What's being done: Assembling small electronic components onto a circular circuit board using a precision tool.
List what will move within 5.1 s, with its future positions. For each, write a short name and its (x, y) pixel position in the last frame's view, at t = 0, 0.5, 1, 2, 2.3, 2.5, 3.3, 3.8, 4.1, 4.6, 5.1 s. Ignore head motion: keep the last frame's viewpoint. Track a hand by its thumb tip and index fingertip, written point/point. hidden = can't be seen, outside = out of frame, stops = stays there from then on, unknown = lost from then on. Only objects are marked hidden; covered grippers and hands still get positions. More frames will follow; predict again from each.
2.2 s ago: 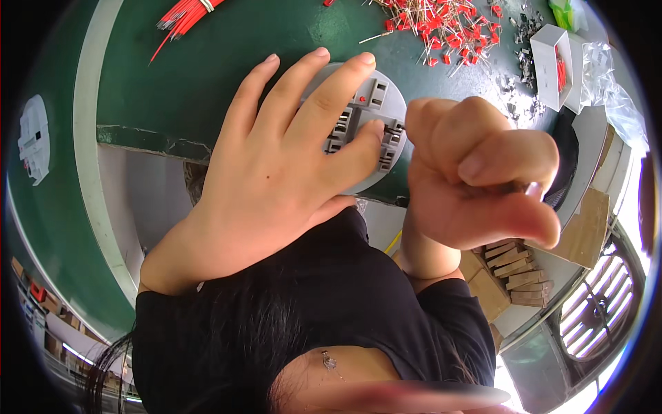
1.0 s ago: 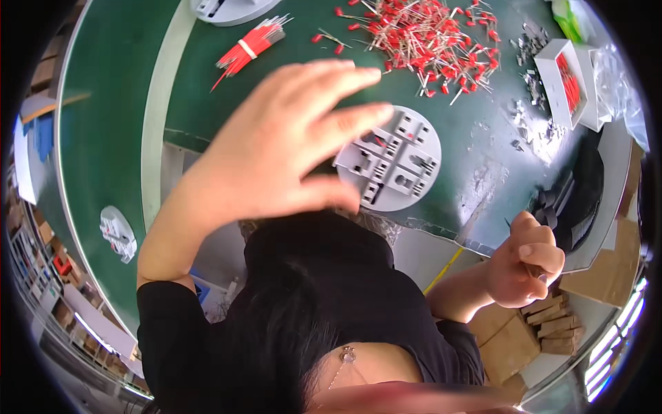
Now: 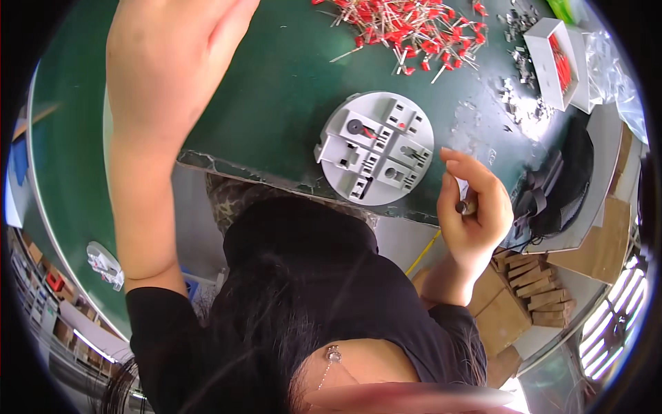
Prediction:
round gray plastic socket base: (376, 148) (376, 148) (362, 158) (365, 152) (364, 151) (362, 151) (361, 152) (353, 153) (357, 154) (362, 152) (366, 153)
small screwdriver-like tool: (467, 206) (427, 186) (459, 215) (444, 189) (444, 187) (443, 186) (411, 186) (525, 156) (490, 185) (453, 194) (446, 183)
left hand: outside (340, 148)/(359, 143) (351, 161)/(375, 152) (349, 157)/(362, 152) (348, 155)/(362, 151) (346, 154)/(360, 150) (346, 153)/(357, 148) (333, 142)/(348, 143) (338, 148)/(353, 146) (347, 145)/(357, 144) (347, 151)/(357, 145)
right hand: (449, 172)/(455, 161) (413, 165)/(413, 149) (424, 182)/(437, 171) (431, 160)/(423, 148) (423, 161)/(424, 144) (420, 167)/(421, 145) (416, 169)/(399, 142) (517, 141)/(520, 125) (460, 148)/(462, 138) (420, 158)/(420, 140) (408, 163)/(425, 162)

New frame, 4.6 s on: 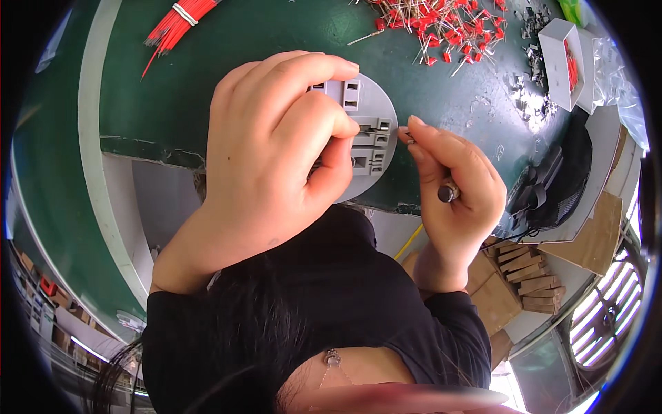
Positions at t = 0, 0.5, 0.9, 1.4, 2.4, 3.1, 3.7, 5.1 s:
round gray plastic socket base: (339, 137) (341, 135) (340, 137) (342, 138) (329, 138) (341, 134) (344, 135) (102, 292)
small screwdriver-like tool: (449, 190) (441, 176) (438, 178) (425, 185) (474, 216) (454, 184) (484, 186) (513, 147)
small metal clip: (404, 135) (399, 140) (398, 142) (395, 148) hidden hidden hidden hidden
left hand: (321, 128)/(331, 126) (321, 135)/(331, 129) (325, 135)/(337, 130) (332, 135)/(341, 128) (322, 125)/(330, 124) (325, 199)/(349, 141) (315, 196)/(353, 134) (377, 126)/(401, 50)
right hand: (411, 145)/(411, 124) (396, 150)/(416, 150) (393, 152)/(412, 153) (404, 148)/(417, 146) (348, 211)/(390, 182) (559, 320)/(475, 215) (556, 347)/(492, 238) (493, 106)/(498, 97)

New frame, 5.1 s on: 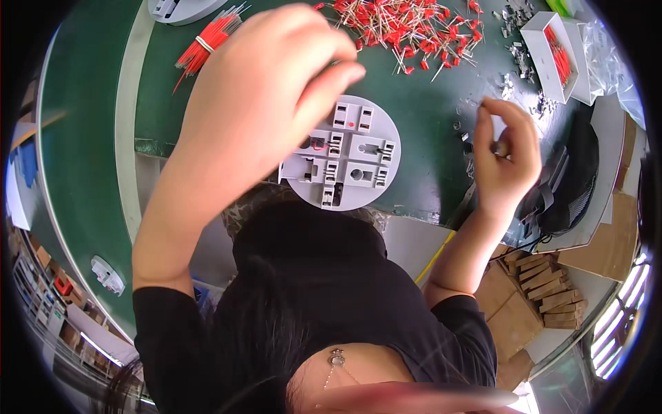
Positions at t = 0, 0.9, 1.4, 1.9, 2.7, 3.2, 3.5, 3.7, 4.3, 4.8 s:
round gray plastic socket base: (343, 153) (343, 153) (332, 147) (327, 141) (341, 145) (342, 146) (344, 146) (348, 147) (331, 150) (341, 147)
small screwdriver-like tool: (501, 148) (445, 215) (451, 210) (421, 190) (424, 189) (407, 197) (413, 197) (405, 194) (501, 167) (439, 189)
small metal clip: hidden hidden hidden hidden hidden hidden hidden hidden (477, 117) (442, 129)
left hand: (354, 139)/(365, 69) (317, 106)/(322, 85) (315, 147)/(328, 138) (314, 136)/(317, 137) (333, 148)/(339, 142) (334, 154)/(341, 149) (332, 153)/(344, 144) (334, 151)/(345, 143) (312, 141)/(327, 137) (325, 139)/(332, 137)
right hand: (477, 111)/(479, 101) (430, 162)/(431, 154) (419, 165)/(437, 155) (384, 153)/(392, 138) (409, 159)/(396, 137) (397, 169)/(389, 142) (398, 168)/(398, 144) (401, 163)/(393, 144) (495, 145)/(480, 127) (403, 149)/(401, 124)

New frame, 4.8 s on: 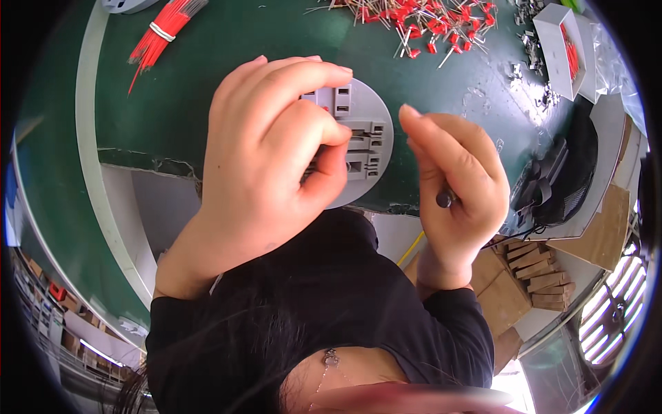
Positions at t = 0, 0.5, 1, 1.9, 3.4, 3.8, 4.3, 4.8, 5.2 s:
round gray plastic socket base: (334, 143) (335, 137) (333, 136) (338, 136) (180, 134) (124, 190) (75, 267) stops
round gray plastic socket base: (128, 4) (128, 4) (128, 4) (128, 4) (128, 4) (128, 4) outside (328, 126) (328, 126)
small screwdriver-like tool: (447, 196) (443, 183) (432, 185) hidden (568, 222) (498, 178) (516, 234) (504, 228) (473, 241)
small metal clip: (449, 121) (397, 142) (391, 146) hidden hidden hidden hidden hidden hidden
left hand: (315, 134)/(325, 134) (321, 138)/(329, 136) (324, 137)/(330, 134) (333, 129)/(342, 127) (198, 186)/(127, 118) (74, 125)/(36, 123) unknown
right hand: (406, 145)/(408, 119) (397, 150)/(414, 146) (386, 155)/(405, 152) (413, 167)/(400, 140) (600, 274)/(564, 221) (482, 143)/(486, 135) (512, 189)/(519, 176) (490, 173)/(498, 159) (450, 182)/(458, 169)

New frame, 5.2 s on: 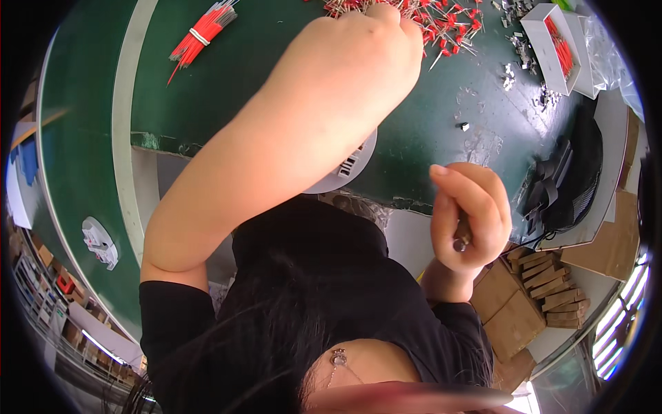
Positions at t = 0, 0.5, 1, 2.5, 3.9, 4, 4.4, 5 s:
round gray plastic socket base: (325, 137) (325, 137) (318, 116) (323, 122) (328, 138) (324, 139) (322, 142) (329, 142)
small screwdriver-like tool: (462, 234) (408, 196) (389, 200) (435, 199) (382, 212) (406, 205) (484, 181) (427, 187)
small metal clip: (462, 126) (462, 126) (462, 126) (462, 126) (462, 126) (462, 126) (435, 135) (388, 152)
left hand: (375, 71)/(372, 58) (327, 129)/(309, 115) (324, 141)/(321, 119) (313, 125)/(327, 113) (312, 139)/(313, 135) (308, 138)/(310, 133) (304, 133)/(310, 129) (314, 140)/(318, 131)
right hand: (441, 182)/(440, 164) (395, 164)/(367, 130) (396, 180)/(354, 124) (401, 157)/(406, 142) (400, 166)/(365, 136) (417, 178)/(378, 142) (452, 144)/(449, 115) (386, 156)/(394, 150)

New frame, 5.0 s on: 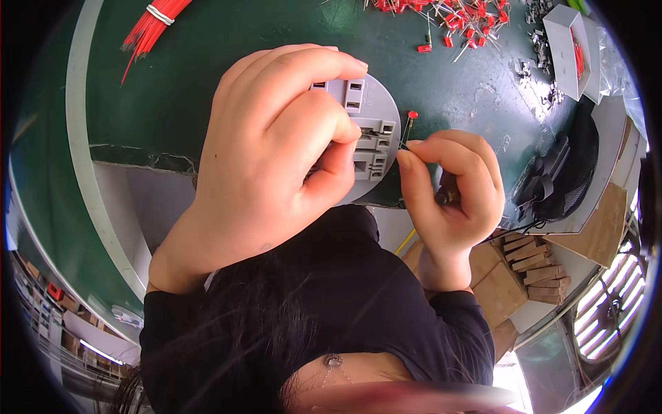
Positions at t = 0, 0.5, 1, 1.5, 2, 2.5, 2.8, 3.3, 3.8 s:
small screwdriver-like tool: (448, 191) (437, 188) (418, 197) (428, 210) (433, 209) (437, 209) (439, 209) (441, 197) (457, 150)
small metal clip: (403, 147) (394, 145) hidden hidden hidden hidden hidden hidden (387, 130)
right hand: (402, 151)/(415, 149) (386, 153)/(408, 148) (410, 147)/(408, 137) (410, 159)/(404, 148) (416, 173)/(394, 147) (433, 176)/(394, 129) (426, 163)/(394, 124) (408, 150)/(396, 137) (393, 143)/(411, 128)

